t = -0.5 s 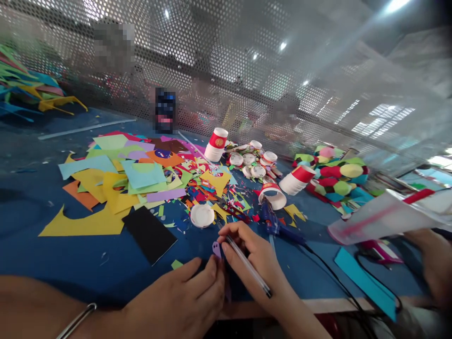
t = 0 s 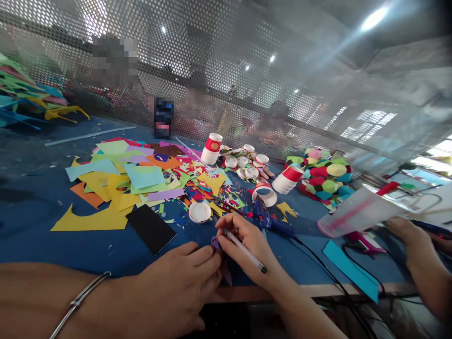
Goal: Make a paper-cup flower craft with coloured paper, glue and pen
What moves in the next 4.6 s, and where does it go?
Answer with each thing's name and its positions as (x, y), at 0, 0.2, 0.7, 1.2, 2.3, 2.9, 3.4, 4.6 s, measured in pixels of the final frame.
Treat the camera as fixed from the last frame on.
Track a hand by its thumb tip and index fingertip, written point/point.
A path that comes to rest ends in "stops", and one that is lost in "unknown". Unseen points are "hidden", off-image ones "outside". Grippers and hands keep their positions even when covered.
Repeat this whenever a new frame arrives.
clear ballpoint pen: (244, 250) (240, 252) (244, 243) (245, 231) (242, 232) (252, 231) (239, 243) (247, 236)
purple paper strip with drawn face: (216, 245) (216, 244) (214, 244) (214, 243) (213, 242) (214, 243) (214, 242) (217, 233)
left hand: (211, 323)/(221, 274) (209, 322)/(220, 275) (214, 298)/(221, 269) (217, 293)/(223, 270) (217, 288)/(224, 267) (218, 288)/(223, 269) (218, 286)/(222, 270) (215, 296)/(227, 268)
right hand: (219, 237)/(217, 229) (219, 238)/(216, 229) (224, 228)/(221, 227) (230, 231)/(227, 239) (228, 232)/(225, 241) (234, 225)/(229, 232) (218, 231)/(216, 227) (224, 221)/(223, 219)

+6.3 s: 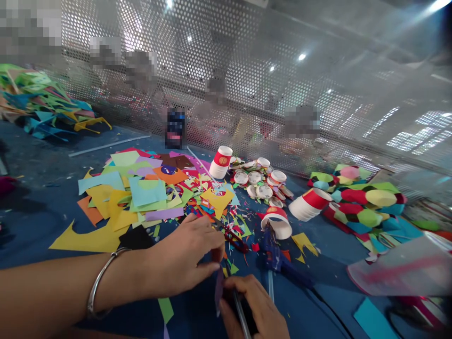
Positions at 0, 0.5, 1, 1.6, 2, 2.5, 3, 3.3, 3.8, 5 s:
clear ballpoint pen: (241, 315) (241, 321) (187, 292) stops
purple paper strip with drawn face: (219, 285) (226, 260) (183, 184) (176, 167) (170, 152) (182, 160) (190, 170) (194, 176) (197, 180) (185, 196)
dark red-handled scissors: (237, 241) (237, 241) (237, 241) (223, 227) (222, 210) (208, 192) (204, 191) (204, 192) (204, 195) (215, 213)
left hand: (216, 262)/(217, 263) (234, 269)/(227, 266) (188, 180)/(183, 183) (180, 172)/(175, 168) (172, 162)/(174, 153) (181, 173)/(181, 165) (188, 182)/(194, 168) (193, 190)/(200, 174) (194, 195)/(204, 178) (186, 209)/(196, 195)
right hand: (225, 298)/(222, 289) (228, 293)/(226, 290) (224, 269)/(202, 261) (235, 238)/(230, 239) (225, 214)/(232, 222) (211, 198)/(213, 200) (207, 192)/(210, 200) (206, 194)/(209, 201) (206, 195)/(208, 204) (215, 215)/(223, 221)

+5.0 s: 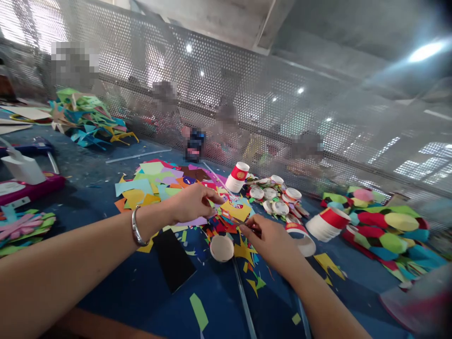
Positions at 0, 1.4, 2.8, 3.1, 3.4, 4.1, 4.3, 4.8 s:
purple paper strip with drawn face: (214, 203) (224, 205) (228, 220) (228, 221) (226, 225) (228, 234) (228, 237) (230, 244)
dark red-handled scissors: (240, 223) (244, 219) (245, 223) (246, 224) (246, 225) (245, 238) (244, 238) (260, 258)
left hand: (216, 215)/(222, 204) (227, 213)/(217, 211) (228, 232)/(235, 212) (230, 231)/(237, 216) (229, 229)/(236, 217) (203, 208)/(204, 208) (213, 210)/(214, 202) (231, 249)/(232, 242)
right hand: (241, 224)/(247, 231) (243, 217)/(242, 223) (239, 222)/(239, 226) (239, 220)/(240, 228) (238, 221)/(240, 230) (242, 238)/(249, 239) (242, 237)/(250, 235) (250, 221)/(252, 230)

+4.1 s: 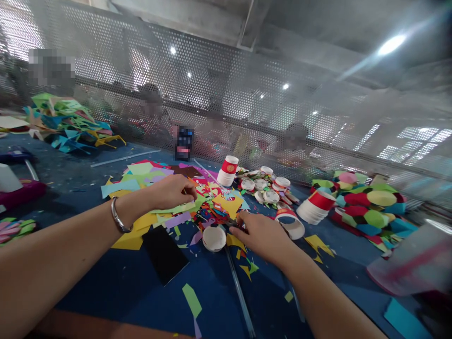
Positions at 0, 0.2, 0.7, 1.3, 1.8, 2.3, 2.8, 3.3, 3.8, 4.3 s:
purple paper strip with drawn face: (217, 223) (218, 225) (220, 232) hidden hidden (205, 203) (218, 205) (221, 210) stops
dark red-handled scissors: (233, 224) (232, 224) (245, 237) stops
blue hot glue gun: hidden hidden hidden hidden hidden (296, 260) (299, 258) (311, 262) (308, 224) (319, 209)
white paper cup base: (214, 238) (214, 238) (214, 238) (217, 234) (213, 224) (221, 234) stops
left hand: (192, 202)/(195, 202) (203, 202)/(203, 194) (220, 236)/(221, 230) (208, 221)/(206, 220) (201, 224)/(204, 222) (211, 212)/(208, 205) (227, 214)/(219, 212) (226, 225)/(220, 203) (226, 221)/(223, 205) (227, 220)/(223, 203)
right hand: (233, 227)/(241, 228) (234, 226)/(242, 223) (239, 209)/(242, 217) (239, 209)/(242, 218) (240, 209)/(244, 219) (283, 218)/(284, 226) (313, 273)/(299, 248) (321, 280)/(309, 260) (305, 238)/(306, 245) (305, 218)/(303, 229)

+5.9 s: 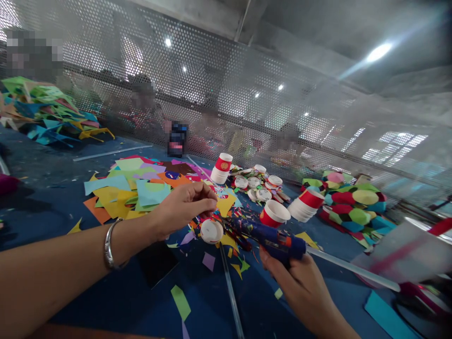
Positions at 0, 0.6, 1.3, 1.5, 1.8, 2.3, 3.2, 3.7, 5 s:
purple paper strip with drawn face: (214, 216) (211, 218) (214, 225) (214, 225) (214, 225) (216, 214) (214, 215) stops
blue hot glue gun: (273, 238) (271, 241) (268, 242) (268, 242) (268, 242) (271, 240) (300, 228) (300, 261) (309, 279)
left hand: (217, 204)/(215, 201) (218, 219)/(219, 200) (217, 226)/(221, 204) (218, 226)/(221, 204) (216, 226)/(220, 205) (217, 215)/(215, 195) (217, 217)/(214, 198) (214, 219)/(214, 199) (213, 219)/(214, 200)
right hand: (263, 249)/(260, 266) (260, 251)/(262, 269) (262, 253)/(275, 279) (261, 254)/(272, 279) (261, 253)/(270, 275) (267, 252)/(266, 260) (304, 235)/(303, 232) (304, 270)/(297, 252) (216, 252)/(213, 254)

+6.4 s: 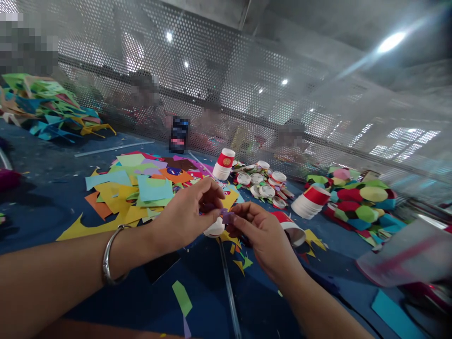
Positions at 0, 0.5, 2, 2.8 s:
left hand: (220, 213)/(223, 200) (218, 215)/(227, 216) (226, 224)/(230, 231) (221, 218)/(224, 202)

